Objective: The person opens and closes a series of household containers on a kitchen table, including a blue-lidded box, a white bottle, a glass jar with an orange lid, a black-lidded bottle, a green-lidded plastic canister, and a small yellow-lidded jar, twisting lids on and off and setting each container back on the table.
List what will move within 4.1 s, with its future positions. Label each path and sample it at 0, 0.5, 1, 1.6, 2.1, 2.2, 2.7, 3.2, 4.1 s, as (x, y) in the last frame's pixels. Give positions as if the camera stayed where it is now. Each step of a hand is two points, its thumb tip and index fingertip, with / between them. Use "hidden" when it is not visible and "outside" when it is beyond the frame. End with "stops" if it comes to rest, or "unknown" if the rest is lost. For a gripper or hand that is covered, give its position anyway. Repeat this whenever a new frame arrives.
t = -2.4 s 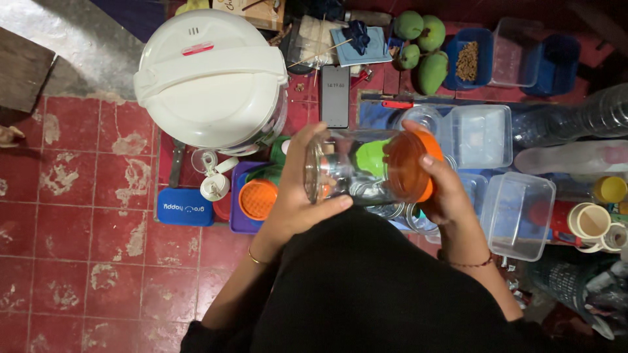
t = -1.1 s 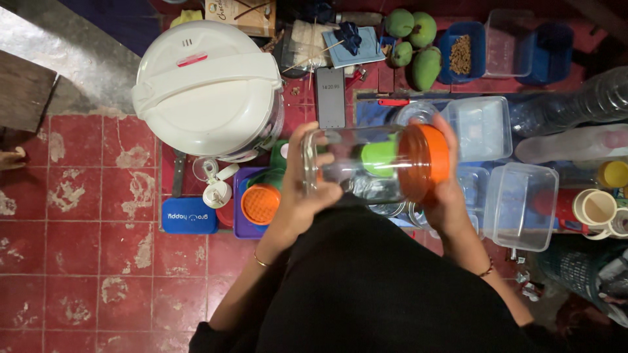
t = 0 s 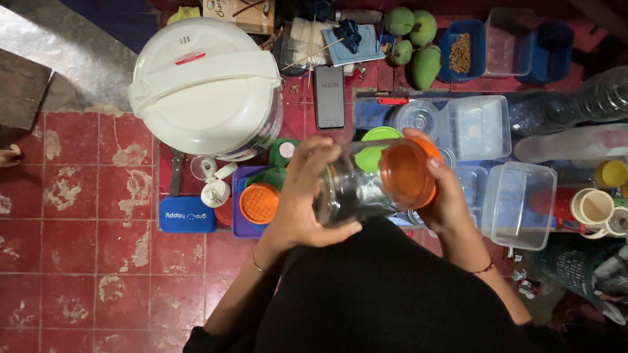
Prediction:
clear glass jar: (365, 181) (358, 168) (354, 165) (358, 171) (357, 175) (359, 174) (365, 174) (358, 175) (356, 174)
orange jar lid: (417, 170) (421, 164) (427, 163) (422, 168) (420, 176) (417, 174) (428, 176) (426, 181) (424, 175)
left hand: (356, 224)/(334, 149) (345, 207)/(310, 131) (324, 172)/(310, 131) (342, 209)/(313, 132) (330, 192)/(313, 135) (344, 207)/(316, 133) (350, 202)/(324, 128) (321, 169)/(327, 148) (325, 183)/(314, 140)
right hand: (432, 160)/(408, 131) (442, 156)/(419, 113) (408, 188)/(430, 123) (419, 173)/(406, 128) (414, 195)/(416, 126) (431, 167)/(404, 130) (427, 180)/(417, 134) (399, 211)/(424, 145) (427, 187)/(421, 123)

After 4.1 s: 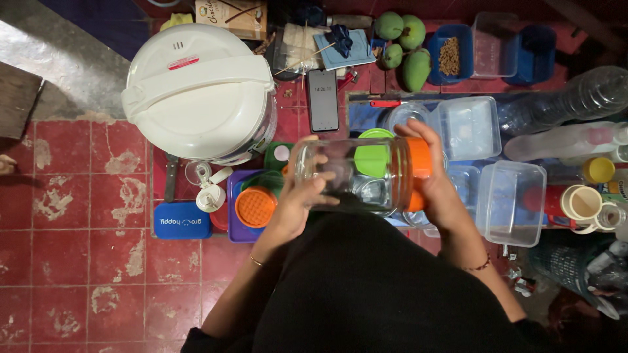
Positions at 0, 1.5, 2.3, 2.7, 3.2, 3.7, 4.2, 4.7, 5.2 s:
clear glass jar: (351, 175) (353, 172) (351, 171) (355, 172) (355, 173) (354, 167) (355, 160) (361, 137) (379, 92)
orange jar lid: (417, 174) (419, 172) (415, 171) (418, 174) (420, 174) (421, 163) (416, 157) (418, 130) (411, 85)
left hand: (321, 184)/(308, 142) (325, 178)/(312, 136) (322, 175)/(311, 138) (329, 181)/(313, 134) (316, 167)/(323, 149) (311, 161)/(321, 146) (314, 153)/(324, 141) (323, 132)/(338, 127) (333, 116)/(335, 118)
right hand: (420, 185)/(413, 123) (399, 201)/(409, 137) (400, 194)/(403, 132) (408, 184)/(403, 136) (394, 204)/(409, 141) (396, 193)/(414, 128) (397, 189)/(397, 120) (397, 158)/(399, 96) (397, 114)/(403, 60)

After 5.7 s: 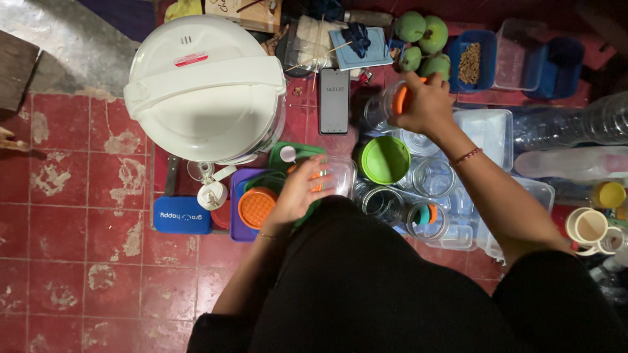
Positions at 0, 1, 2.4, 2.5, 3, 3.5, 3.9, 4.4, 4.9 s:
clear glass jar: (383, 109) (377, 116) (383, 94) stops
orange jar lid: (403, 99) (392, 106) (260, 191) (249, 192) (239, 181) (239, 157) stops
left hand: (313, 161)/(323, 157) (323, 167)/(334, 164) (240, 207)/(241, 201) (234, 209)/(232, 206) (236, 203)/(218, 200) (234, 217)/(205, 189) (265, 259)/(245, 210) (358, 326)/(364, 270) outside/(475, 336)
right hand: (392, 123)/(402, 75) (384, 120)/(392, 89) (266, 200)/(266, 175) (255, 200)/(254, 179) (239, 199)/(244, 176) (248, 218)/(260, 192) (272, 241)/(283, 213) (359, 297)/(377, 270) outside/(478, 342)

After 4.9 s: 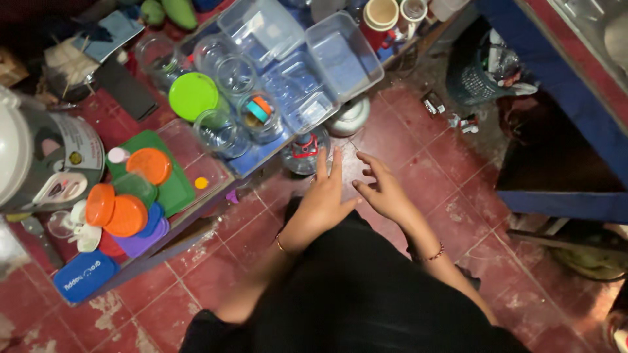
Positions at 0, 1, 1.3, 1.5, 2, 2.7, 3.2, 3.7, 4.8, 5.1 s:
left hand: (358, 202)/(333, 148) (435, 48)/outside (444, 4)/outside outside outside outside outside outside outside outside
right hand: (354, 184)/(359, 154) (445, 30)/(451, 5) outside outside outside outside outside outside outside outside

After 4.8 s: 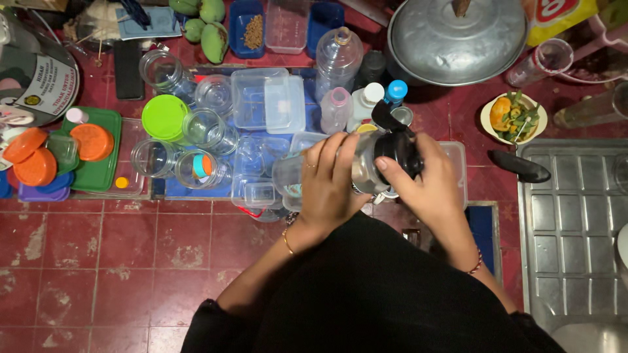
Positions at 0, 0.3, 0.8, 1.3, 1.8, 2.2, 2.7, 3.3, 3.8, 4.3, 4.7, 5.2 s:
clear printed water bottle: (329, 169) (324, 170) (326, 165) (330, 168) (357, 174) (335, 165) (322, 170) (310, 159) (310, 161) (308, 169) (303, 171) (296, 162)
black bottle lid with strap: (398, 156) (401, 160) (398, 150) (405, 146) (384, 156) (377, 154) (376, 158) (383, 149) (370, 150) (366, 156) (371, 156) (371, 162)
left hand: (371, 182)/(354, 135) (372, 184)/(355, 134) (368, 182)/(356, 129) (375, 181)/(358, 124) (371, 207)/(359, 144) (360, 186)/(336, 134) (360, 189)/(339, 132) (356, 174)/(333, 131) (348, 182)/(328, 125) (350, 186)/(326, 129) (344, 185)/(326, 131) (326, 175)/(327, 133)
right hand: (380, 161)/(411, 157) (383, 163)/(403, 162) (387, 156)/(394, 146) (384, 144)/(390, 127) (363, 178)/(370, 142) (402, 140)/(383, 113) (370, 190)/(358, 143) (371, 174)/(379, 130) (367, 162)/(369, 120) (363, 198)/(345, 152) (359, 169)/(360, 130) (371, 154)/(365, 132)

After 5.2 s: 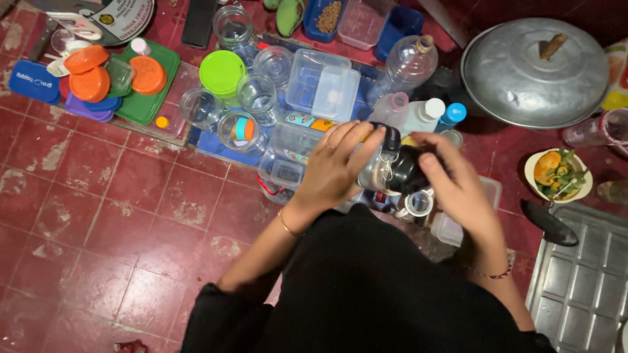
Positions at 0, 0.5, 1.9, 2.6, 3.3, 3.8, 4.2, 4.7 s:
clear printed water bottle: (329, 150) (321, 170) (327, 170) (331, 164) (332, 162) (329, 167) (329, 160) (332, 162)
black bottle lid with strap: (407, 170) (403, 176) (405, 183) (413, 183) (419, 176) (411, 181) (415, 176) (413, 175)
left hand: (361, 170)/(379, 129) (360, 194)/(373, 135) (364, 192)/(375, 139) (369, 186)/(381, 137) (373, 184)/(381, 135) (369, 191)/(382, 137) (363, 182)/(382, 138) (379, 185)/(383, 134)
right hand: (415, 161)/(413, 139) (391, 203)/(397, 147) (391, 204)/(395, 157) (394, 205)/(406, 160) (393, 206)/(420, 151) (399, 207)/(412, 160) (408, 184)/(420, 146) (396, 205)/(398, 173)

